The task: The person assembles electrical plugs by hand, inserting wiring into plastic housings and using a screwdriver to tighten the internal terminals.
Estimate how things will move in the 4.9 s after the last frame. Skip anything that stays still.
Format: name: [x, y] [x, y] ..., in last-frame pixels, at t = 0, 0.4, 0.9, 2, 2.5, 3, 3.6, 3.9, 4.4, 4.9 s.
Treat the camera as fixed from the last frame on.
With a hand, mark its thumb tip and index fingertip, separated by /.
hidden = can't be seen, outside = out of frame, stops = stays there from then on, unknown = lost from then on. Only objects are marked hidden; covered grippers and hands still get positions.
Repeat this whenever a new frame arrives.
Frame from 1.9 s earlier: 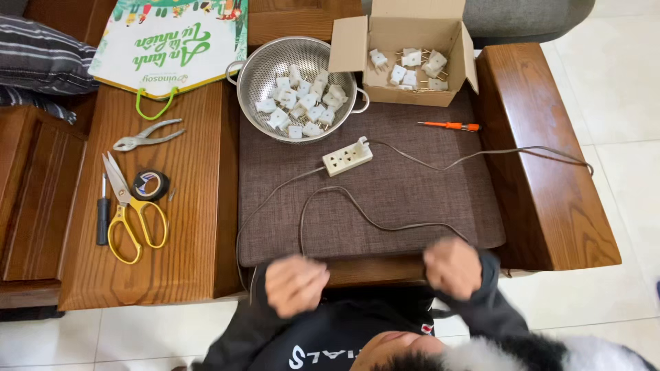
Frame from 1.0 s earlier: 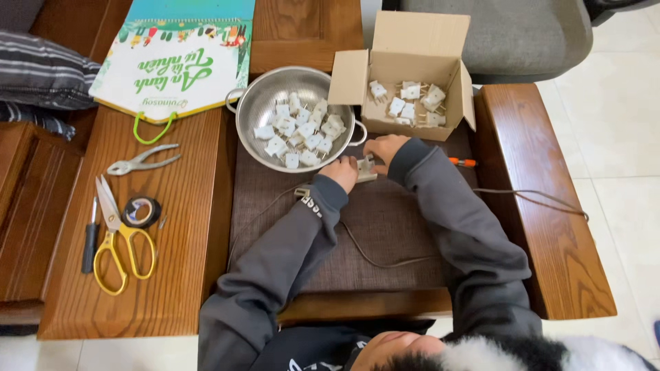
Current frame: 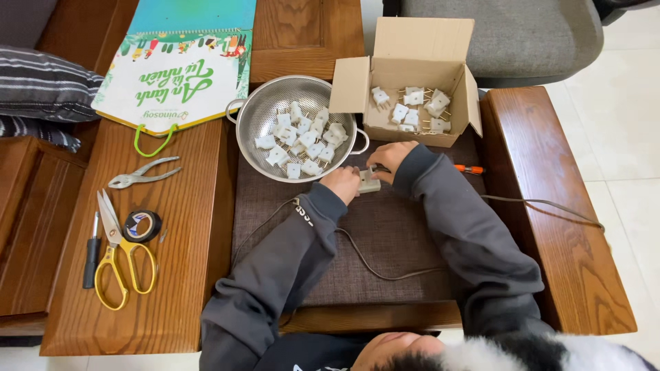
orange tester screwdriver: [467, 168] [467, 168] [467, 168] hidden [404, 165] [393, 150] [391, 111] [395, 107] [397, 103] [395, 113]
white plug housing: [369, 173] [380, 145] [353, 126] [349, 134] [330, 124] [332, 118] [331, 111] [322, 115] [333, 113] [338, 113]
gray-brown power cord with metal pins: [495, 198] [518, 199] [480, 191] [382, 176] [375, 173] [373, 166] [379, 163] [401, 180] [392, 176] [399, 172]
left hand: [357, 196]/[355, 169] [357, 194]/[355, 168] [349, 122]/[353, 120] [350, 127]/[357, 119] [329, 116]/[337, 106] [342, 130]/[331, 102] [337, 123]/[326, 98] [336, 123]/[327, 101] [336, 121]/[334, 99] [339, 121]/[335, 111]
right hand: [370, 174]/[370, 162] [381, 150]/[382, 135] [362, 138]/[362, 118] [412, 167]/[419, 160] [414, 167]/[418, 155] [399, 155]/[401, 150] [396, 115]/[397, 106] [405, 106]/[402, 102] [410, 105]/[405, 101] [404, 112]/[404, 106]

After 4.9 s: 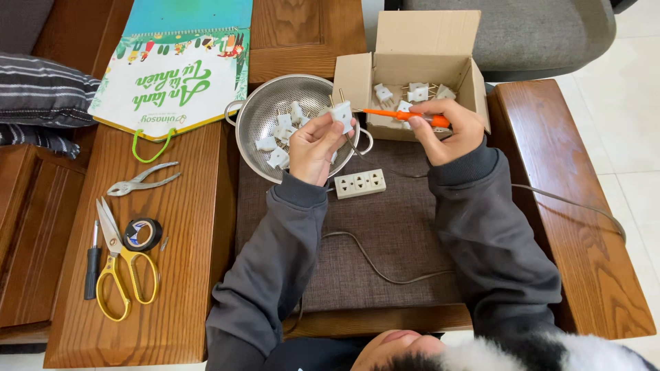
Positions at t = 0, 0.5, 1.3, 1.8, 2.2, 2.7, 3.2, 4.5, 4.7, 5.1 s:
orange tester screwdriver: [404, 115] [399, 116] [396, 119] [393, 125] [395, 124] [394, 127] [393, 126] [398, 129] stops
white plug housing: [342, 115] [344, 113] [346, 115] [341, 114] [341, 116] [340, 116] [340, 116] [350, 121] [353, 122] [356, 122]
gray-brown power cord with metal pins: [407, 175] [407, 180] [397, 181] [397, 176] [398, 178] [395, 176] [395, 178] [390, 182] [390, 185] [379, 181]
left hand: [343, 124]/[339, 112] [344, 126]/[341, 113] [341, 122]/[341, 116] [345, 125]/[339, 118] [346, 128]/[340, 119] [347, 126]/[341, 118] [345, 127]/[339, 118] [347, 125]/[345, 117] [348, 125]/[346, 118] [350, 126]/[350, 120]
right hand: [412, 113]/[412, 107] [409, 114]/[407, 109] [401, 119]/[399, 116] [406, 118]/[405, 124] [401, 121]/[402, 117] [401, 125]/[399, 126] [407, 122]/[401, 127] [409, 125]/[411, 115] [417, 122]/[409, 118] [405, 127]/[410, 121]

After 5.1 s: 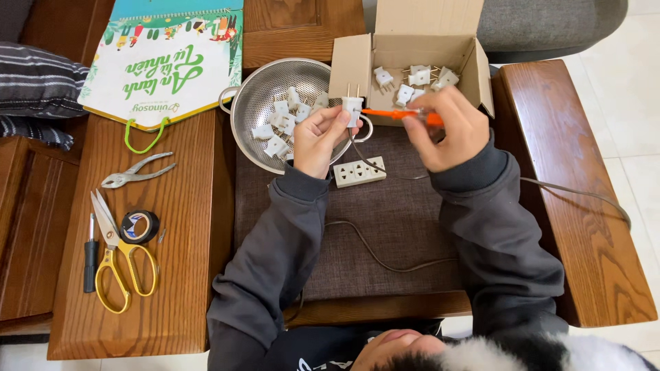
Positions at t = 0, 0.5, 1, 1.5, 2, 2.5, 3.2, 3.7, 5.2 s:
orange tester screwdriver: [400, 114] [466, 129] [440, 136] [438, 136] [437, 143] [431, 145] [417, 135] [422, 89] [406, 108]
white plug housing: [353, 110] [411, 162] [409, 172] [418, 173] [419, 167] [389, 210] stops
white plug housing cover half: hidden hidden hidden hidden [382, 174] [376, 185] [364, 206] stops
gray-brown power cord with metal pins: [378, 170] [388, 207] [407, 236] [410, 238] [408, 239] [401, 248] [398, 220] [373, 161] [373, 156]
left hand: [349, 113]/[349, 106] [397, 169]/[401, 163] [393, 175]/[401, 163] [407, 184]/[408, 167] [409, 185]/[407, 166] [404, 199]/[412, 188] [394, 174]/[397, 134] [350, 126]/[346, 106] [345, 120]/[340, 103]
right hand: [405, 113]/[411, 107] [481, 117]/[469, 120] [453, 127]/[450, 126] [451, 126]/[449, 126] [446, 131]/[445, 132] [437, 144]/[438, 137] [412, 140]/[412, 135] [419, 105]/[415, 89] [413, 110]/[413, 102]

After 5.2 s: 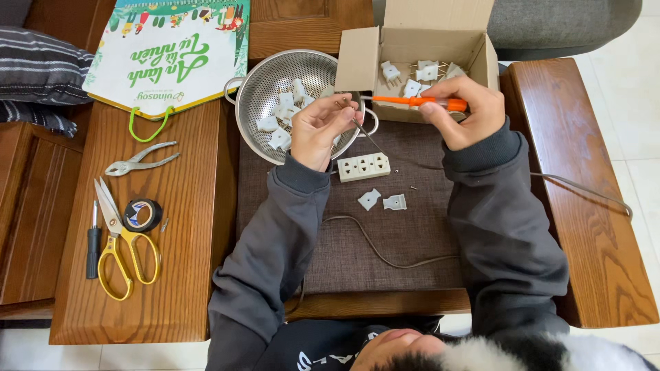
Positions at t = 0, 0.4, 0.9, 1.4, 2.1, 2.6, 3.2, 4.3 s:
left hand: [353, 112]/[348, 94] [356, 112]/[349, 90] [356, 113]/[352, 99] [357, 113]/[354, 103] stops
right hand: [423, 103]/[423, 95] [426, 98]/[426, 92] [427, 96]/[429, 91] [425, 102]/[426, 99] [425, 102]/[427, 110] [438, 98]/[425, 99] [435, 102]/[432, 89] [425, 109]/[430, 97]

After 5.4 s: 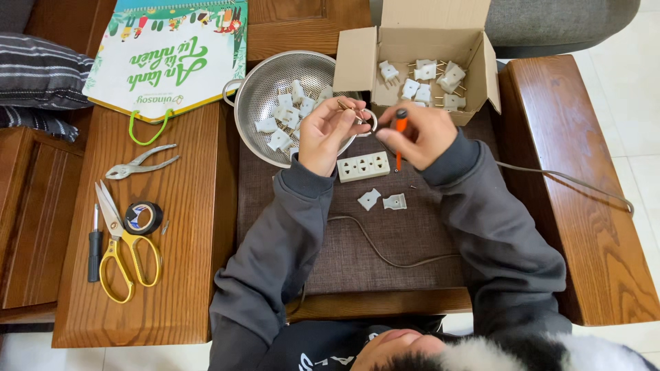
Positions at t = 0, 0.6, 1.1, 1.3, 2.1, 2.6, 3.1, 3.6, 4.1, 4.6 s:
orange tester screwdriver: [400, 134] [419, 105] [419, 103] [414, 105] [411, 108] [412, 110] [414, 113] [414, 104] stops
gray-brown power cord with metal pins: [375, 132] [385, 149] [384, 149] [384, 149] [383, 149] [384, 150] [383, 155] stops
right hand: [377, 129]/[381, 119] [427, 98]/[454, 92] [431, 96]/[452, 93] [423, 100]/[442, 97] [418, 104]/[434, 104] [414, 107]/[431, 107] [414, 106]/[429, 101] [423, 102]/[436, 88] [425, 95]/[435, 101] [428, 91]/[437, 99]

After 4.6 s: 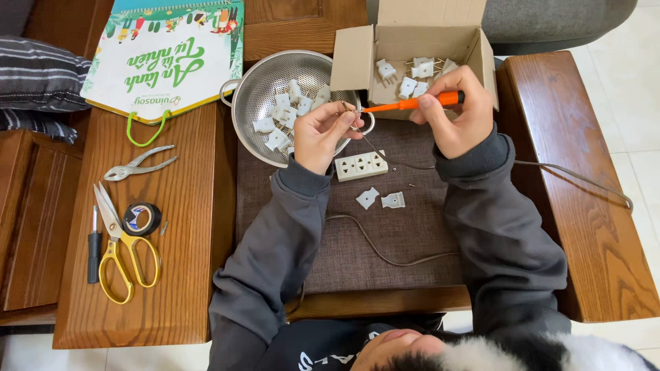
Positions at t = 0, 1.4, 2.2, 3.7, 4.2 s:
right hand: [423, 89]/[433, 97] [422, 94]/[427, 100] [411, 100]/[420, 92] [418, 97]/[422, 96] [412, 103]/[418, 99]

